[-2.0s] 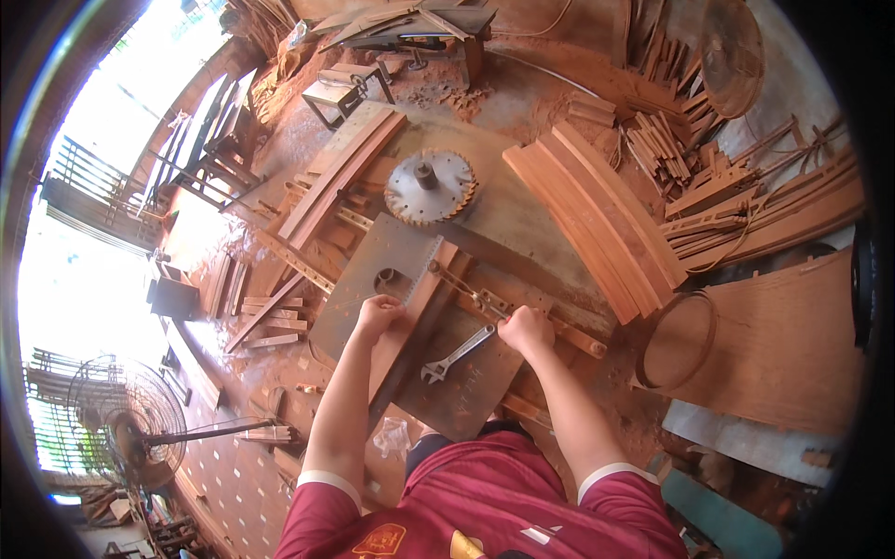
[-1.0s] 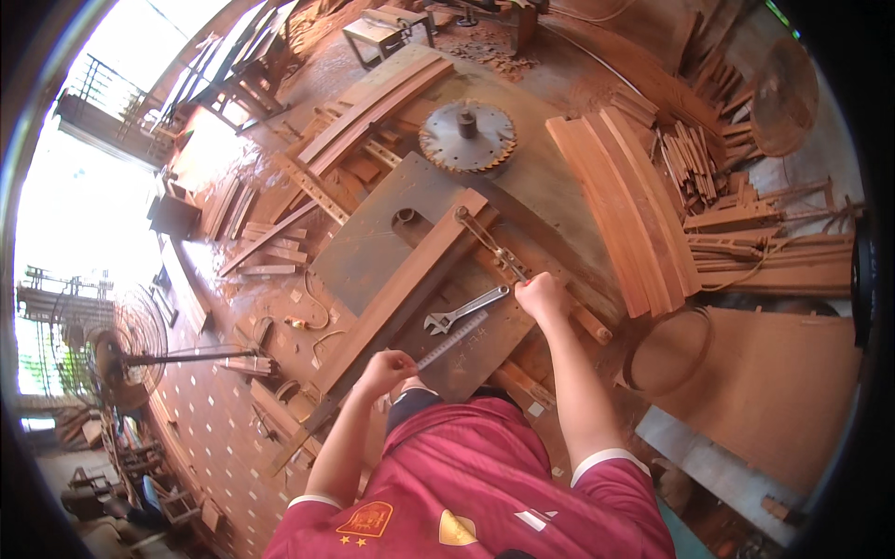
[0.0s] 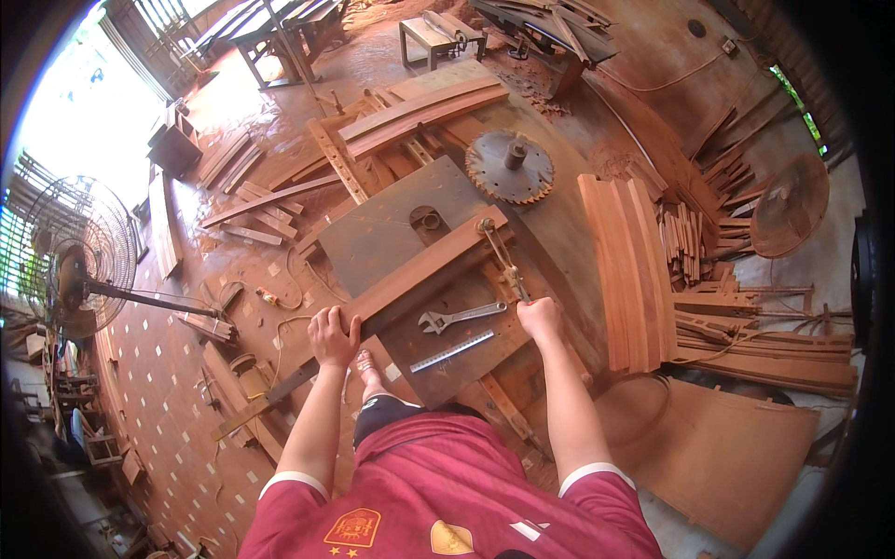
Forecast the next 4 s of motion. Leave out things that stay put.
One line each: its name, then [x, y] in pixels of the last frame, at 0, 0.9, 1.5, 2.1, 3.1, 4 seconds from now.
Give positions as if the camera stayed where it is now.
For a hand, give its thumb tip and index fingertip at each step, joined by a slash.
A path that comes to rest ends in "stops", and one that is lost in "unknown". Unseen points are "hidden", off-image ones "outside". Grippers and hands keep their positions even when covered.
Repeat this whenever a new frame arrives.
curved wooden plank: [413, 273] [393, 250] [386, 240] [388, 235] [401, 263] [427, 292]
red-handled toggle clamp: [513, 277] [495, 246] [487, 237] [486, 234] [507, 258] [533, 290]
sliding metal saw table with fence: [427, 279] [408, 257] [401, 247] [400, 243] [416, 267] [441, 298]
left hand: [357, 318]/[337, 308] [342, 288]/[322, 279] [336, 277]/[317, 269] [335, 274]/[316, 268] [355, 300]/[335, 293] [383, 337]/[356, 327]
right hand: [521, 304]/[526, 314] [504, 273]/[511, 286] [498, 263]/[506, 279] [492, 258]/[505, 271] [515, 285]/[523, 292] [540, 316]/[544, 323]

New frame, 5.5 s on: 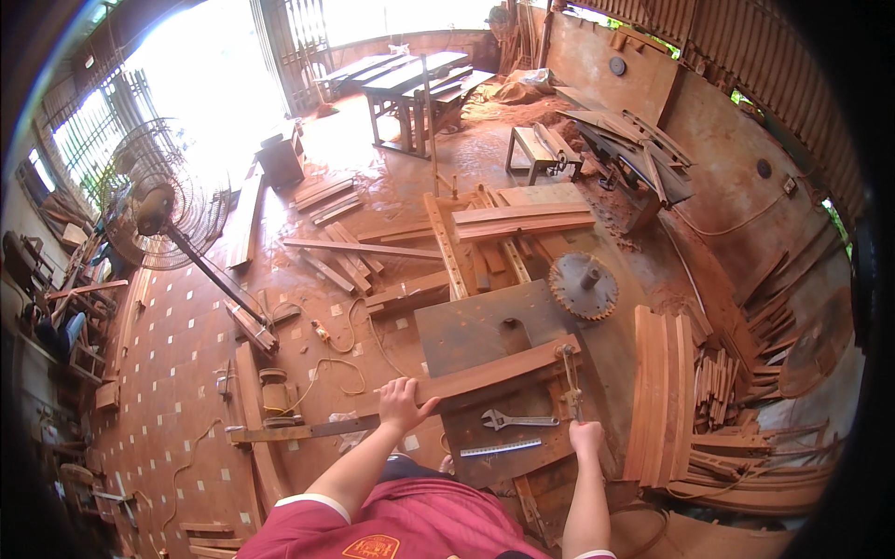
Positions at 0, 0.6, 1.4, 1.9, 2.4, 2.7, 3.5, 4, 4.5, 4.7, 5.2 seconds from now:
curved wooden plank: [485, 375] [489, 370] [489, 371] [487, 372] [416, 337] [349, 321] [375, 277] [390, 262] [428, 268] [468, 320] [515, 353]
left hand: [437, 399]/[416, 382] [433, 398]/[412, 382] [434, 398]/[413, 381] [434, 399]/[414, 377] [364, 360]/[343, 329] [308, 336]/[287, 293] [376, 389]/[348, 350] [433, 380]/[382, 344] [390, 349]/[377, 310] [419, 364]/[416, 338] [475, 377]/[472, 360]
right hand: [576, 422]/[578, 430] [572, 424]/[574, 432] [608, 386]/[612, 396] [577, 392]/[587, 396] [555, 434]/[562, 435] [466, 434]/[480, 397] [427, 395]/[450, 353] [385, 405]/[407, 378] [536, 404]/[566, 385] [582, 418]/[615, 404] [573, 437]/[604, 423]

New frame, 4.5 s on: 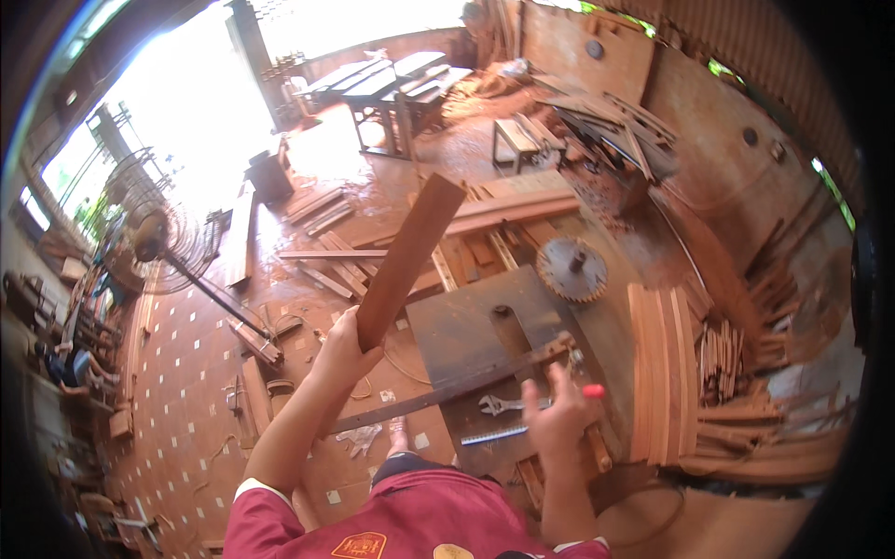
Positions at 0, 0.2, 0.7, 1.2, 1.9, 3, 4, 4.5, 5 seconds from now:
curved wooden plank: [406, 263] [455, 311] [506, 339] [507, 341] [505, 350] [486, 357] stops
left hand: [377, 344]/[361, 308] [411, 358]/[406, 333] [469, 366]/[464, 350] [470, 370]/[465, 354] [476, 379]/[467, 351] [443, 403]/[416, 368] [442, 402]/[415, 368] unknown
right hand: [524, 384]/[552, 363] [576, 396]/[608, 380] [569, 416]/[600, 400] [576, 412]/[604, 396] [584, 402]/[608, 387] [573, 377]/[582, 380] [574, 347]/[576, 366] stops

